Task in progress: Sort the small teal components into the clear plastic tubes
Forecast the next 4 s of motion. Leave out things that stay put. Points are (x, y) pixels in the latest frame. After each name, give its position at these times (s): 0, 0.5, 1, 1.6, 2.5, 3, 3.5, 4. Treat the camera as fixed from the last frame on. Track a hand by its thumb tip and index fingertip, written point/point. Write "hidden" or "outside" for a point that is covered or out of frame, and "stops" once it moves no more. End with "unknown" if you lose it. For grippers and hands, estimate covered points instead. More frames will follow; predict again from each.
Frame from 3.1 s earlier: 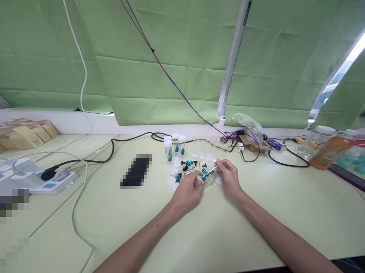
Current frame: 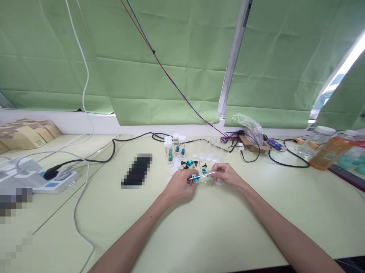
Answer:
clear plastic tube: (201, 177) (202, 178) (202, 178) (203, 178) (203, 178) (203, 178) (200, 173) (186, 158)
small teal component: (195, 178) (195, 179) (195, 180) (195, 180) (195, 180) (194, 180) (194, 177) (185, 163)
left hand: (190, 184)/(197, 183) (191, 185)/(197, 183) (191, 185)/(198, 181) (192, 185)/(199, 181) (193, 185)/(199, 180) (192, 185)/(199, 181) (194, 181)/(199, 173) (193, 162)/(190, 162)
right hand: (210, 174)/(214, 174) (209, 175)/(216, 175) (208, 175)/(215, 174) (208, 177)/(216, 174) (208, 176)/(216, 173) (208, 175)/(215, 174) (213, 164)/(210, 167) (204, 175)/(203, 173)

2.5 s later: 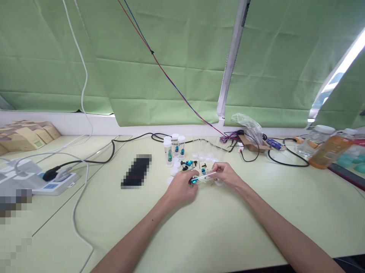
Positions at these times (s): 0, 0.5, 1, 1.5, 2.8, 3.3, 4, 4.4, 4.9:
clear plastic tube: (202, 178) (202, 178) (200, 173) (186, 159) (190, 165) (190, 165) (194, 169) (195, 171) (196, 171)
small teal component: (194, 180) (194, 180) (193, 177) (185, 163) (189, 169) (190, 169) (193, 173) (194, 174) (195, 175)
left hand: (192, 185)/(199, 180) (192, 185)/(199, 181) (194, 182)/(199, 173) (193, 162)/(190, 163) (196, 169)/(191, 168) (196, 170)/(192, 170) (200, 174)/(194, 173) (202, 176)/(196, 173) (202, 176)/(198, 172)
right hand: (208, 176)/(215, 173) (208, 175)/(215, 174) (212, 164)/(210, 167) (204, 175)/(203, 173) (196, 184)/(192, 184) (196, 181)/(195, 185) (201, 177)/(201, 181) stops

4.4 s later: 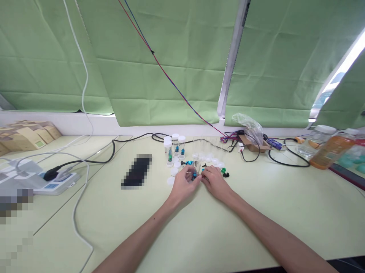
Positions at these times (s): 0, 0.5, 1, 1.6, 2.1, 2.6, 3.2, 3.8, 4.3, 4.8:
left hand: (202, 176)/(197, 173) (202, 176)/(198, 172) (202, 175)/(199, 172) (195, 166)/(194, 163) (180, 159)/(188, 163) (175, 156)/(182, 161) (180, 159)/(186, 164) (195, 166)/(196, 165) (201, 172)/(197, 165) (202, 173)/(198, 168)
right hand: (202, 177)/(202, 180) (202, 177)/(202, 180) (202, 177)/(202, 180) (201, 178)/(202, 181) (201, 179)/(202, 181) (202, 176)/(202, 177) (204, 177)/(203, 179) (204, 176)/(204, 178) (205, 175)/(205, 178) (208, 168)/(205, 166)

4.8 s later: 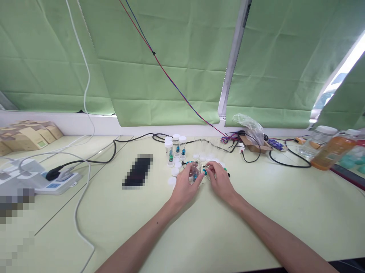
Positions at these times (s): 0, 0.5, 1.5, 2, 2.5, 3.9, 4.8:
left hand: (203, 173)/(199, 168) (203, 174)/(200, 168) (206, 179)/(203, 172) (206, 179)/(203, 171) (206, 178)/(203, 171) (201, 170)/(197, 166) (186, 161)/(185, 164)
right hand: (208, 169)/(206, 167) (213, 166)/(209, 161) (213, 166)/(210, 168) (212, 168)/(207, 169) (211, 168)/(207, 169) (218, 162)/(214, 160) (217, 162)/(213, 162)

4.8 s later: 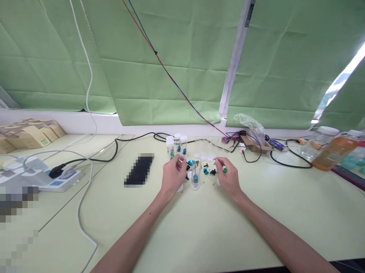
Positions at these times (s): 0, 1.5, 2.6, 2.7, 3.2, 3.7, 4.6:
clear plastic tube: (196, 176) (197, 173) (197, 170) (198, 170) (202, 175) (203, 175) (204, 179)
white tube cap: hidden hidden (214, 165) (214, 164) (214, 164) (213, 167) (217, 172)
left hand: (187, 160)/(186, 164) (205, 175)/(202, 170) (204, 171)/(200, 164) (204, 172)/(201, 166) (207, 179)/(206, 167) (207, 180)/(207, 168) (207, 185)/(212, 172)
right hand: (218, 162)/(214, 162) (215, 176)/(223, 176) (216, 164)/(213, 164) (218, 163)/(213, 162) (217, 163)/(211, 161) (212, 166)/(208, 165) (210, 168)/(209, 172)

